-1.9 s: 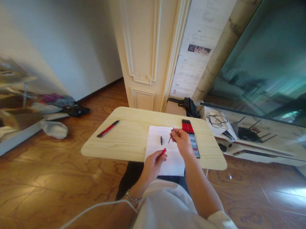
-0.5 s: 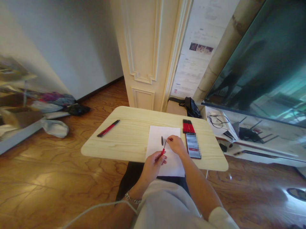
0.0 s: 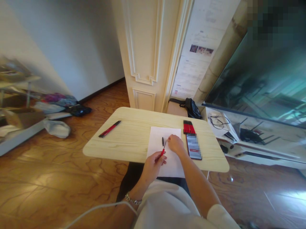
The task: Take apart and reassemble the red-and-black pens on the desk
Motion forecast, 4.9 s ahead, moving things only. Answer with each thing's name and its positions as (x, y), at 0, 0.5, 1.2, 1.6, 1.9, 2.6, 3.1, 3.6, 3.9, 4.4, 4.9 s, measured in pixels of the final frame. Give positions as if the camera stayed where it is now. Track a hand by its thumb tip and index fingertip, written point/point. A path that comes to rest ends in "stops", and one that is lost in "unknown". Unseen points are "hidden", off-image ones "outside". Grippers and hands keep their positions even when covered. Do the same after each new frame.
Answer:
black pen grip tip: (163, 141) (163, 141) (163, 141) (163, 141) (163, 141) (167, 139) (171, 135) (166, 144) (166, 148) hidden hidden
left hand: (164, 156)/(166, 153) (167, 157)/(169, 154) (166, 157)/(168, 154) (166, 157)/(168, 154) (165, 157)/(166, 154) (163, 156)/(165, 153) (165, 157)/(167, 154) (165, 157)/(167, 153) (166, 157)/(168, 154) (166, 157)/(168, 158) (166, 158)/(164, 159)
right hand: (169, 139)/(169, 140) (175, 134)/(174, 133) (171, 137)/(170, 135) (170, 139)/(169, 136) (166, 145)/(165, 139) (167, 134)/(167, 134) (174, 130)/(174, 129) (168, 139)/(168, 137) (168, 142)/(167, 140) (168, 145)/(167, 143) (162, 145)/(167, 150)

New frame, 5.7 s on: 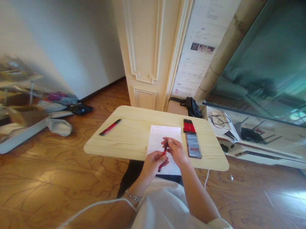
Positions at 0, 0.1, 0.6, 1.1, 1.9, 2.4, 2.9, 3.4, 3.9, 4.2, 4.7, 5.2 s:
red-and-black pen: (163, 155) (163, 156) (163, 156) (163, 157) (162, 157) (162, 157) (163, 155) (159, 147) (185, 140) (185, 142) (183, 139) (175, 137)
left hand: (166, 156)/(166, 156) (166, 157)/(166, 157) (166, 156)/(166, 156) (166, 156)/(166, 156) (166, 156)/(165, 157) (166, 156)/(166, 156) (166, 155)/(167, 155) (161, 148)/(162, 147) (163, 154)/(162, 148) (162, 154)/(160, 148) (162, 146)/(164, 143) (163, 146)/(166, 143)
right hand: (169, 140)/(165, 140) (168, 141)/(165, 142) (167, 141)/(165, 143) (166, 142)/(167, 145) (166, 142)/(164, 143) (167, 142)/(163, 144) (168, 140)/(163, 141) (166, 154)/(168, 149) (196, 133)/(190, 136) (195, 134)/(189, 140) (190, 128)/(186, 133) (178, 131)/(171, 134)

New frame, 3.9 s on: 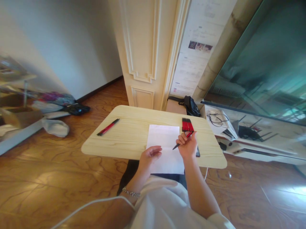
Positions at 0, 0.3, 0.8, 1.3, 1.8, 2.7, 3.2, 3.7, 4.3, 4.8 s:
red-and-black pen: (184, 139) (184, 141) (182, 138) (174, 136) (175, 136) (182, 136) (182, 139) (179, 136) (167, 143) (175, 143)
left hand: (162, 153)/(161, 148) (161, 153)/(159, 148) (161, 145)/(163, 142) (162, 145)/(165, 142) (162, 145)/(165, 142) (161, 145)/(165, 142) (161, 147)/(164, 144) (171, 151)/(173, 147) (166, 142)/(166, 142) (174, 141)/(174, 141)
right hand: (195, 132)/(189, 135) (194, 133)/(188, 138) (189, 127)/(185, 132) (176, 130)/(170, 133) (169, 136)/(169, 137) (177, 133)/(177, 131) (190, 131)/(182, 137) (189, 130)/(189, 130) (173, 149)/(172, 147) (176, 149)/(174, 147)

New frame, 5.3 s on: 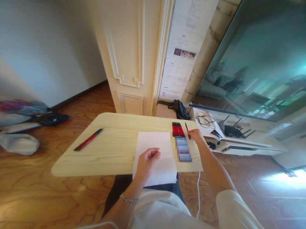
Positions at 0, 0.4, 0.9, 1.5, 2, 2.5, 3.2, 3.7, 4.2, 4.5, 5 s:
red-and-black pen: (90, 140) (90, 140) (90, 140) (90, 140) (90, 140) (90, 139) (134, 145) (147, 154) (148, 156) stops
left hand: (160, 154)/(159, 150) (159, 155)/(159, 152) (159, 156)/(159, 153) (158, 156)/(158, 153) (125, 153)/(125, 150) (90, 143)/(89, 145) (133, 151)/(132, 151) (149, 156)/(147, 156) (148, 158)/(145, 161) (143, 163)/(141, 166) (142, 163)/(141, 167)
right hand: (188, 132)/(189, 133) (186, 132)/(187, 132) (184, 132)/(185, 133) (184, 129)/(186, 127) (160, 149)/(158, 146) (151, 155)/(150, 150) (150, 155)/(150, 149) (156, 151)/(154, 146) (160, 148)/(156, 145) (157, 148)/(156, 149) (146, 145)/(154, 145)

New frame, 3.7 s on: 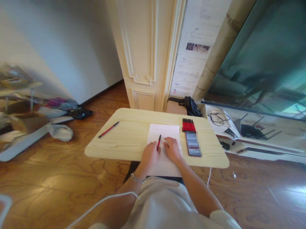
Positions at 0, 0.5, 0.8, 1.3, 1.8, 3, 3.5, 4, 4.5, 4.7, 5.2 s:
red-and-black pen: (158, 145) (159, 147) (159, 147) (159, 147) (162, 147) (163, 156) (162, 156) stops
left hand: (160, 147)/(158, 148) (159, 148)/(156, 151) (155, 152)/(153, 155) (154, 152)/(153, 156) (155, 149)/(154, 150) (166, 153)/(167, 156) (165, 154)/(168, 154) (165, 154)/(168, 153) (165, 154)/(168, 152) stops
right hand: (166, 143)/(164, 139) (170, 141)/(167, 138) (168, 141)/(166, 142) (158, 137)/(164, 138) (160, 135)/(162, 140) (166, 142)/(166, 143) stops

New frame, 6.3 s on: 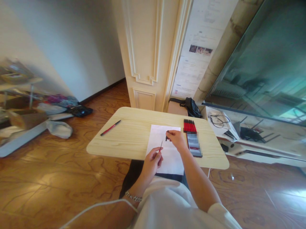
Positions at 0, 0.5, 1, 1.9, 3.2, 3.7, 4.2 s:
red-and-black pen: (156, 156) (153, 155) (156, 155) (156, 155) (160, 159) (164, 163) (164, 164)
black pen grip tip: (166, 137) (160, 139) stops
thin pen ink refill: (161, 146) (157, 144) (160, 146) (160, 146) (169, 141) stops
left hand: (162, 152)/(163, 149) (159, 151)/(159, 147) (161, 151)/(163, 148) (161, 152)/(162, 149) (163, 154)/(164, 148) (167, 152)/(163, 152) (169, 154)/(164, 154)
right hand: (166, 133)/(166, 133) (160, 137)/(162, 139) (163, 143)/(162, 144) (167, 139)/(169, 141) (168, 137)/(170, 140) (164, 149)/(163, 153) (167, 151)/(164, 153)

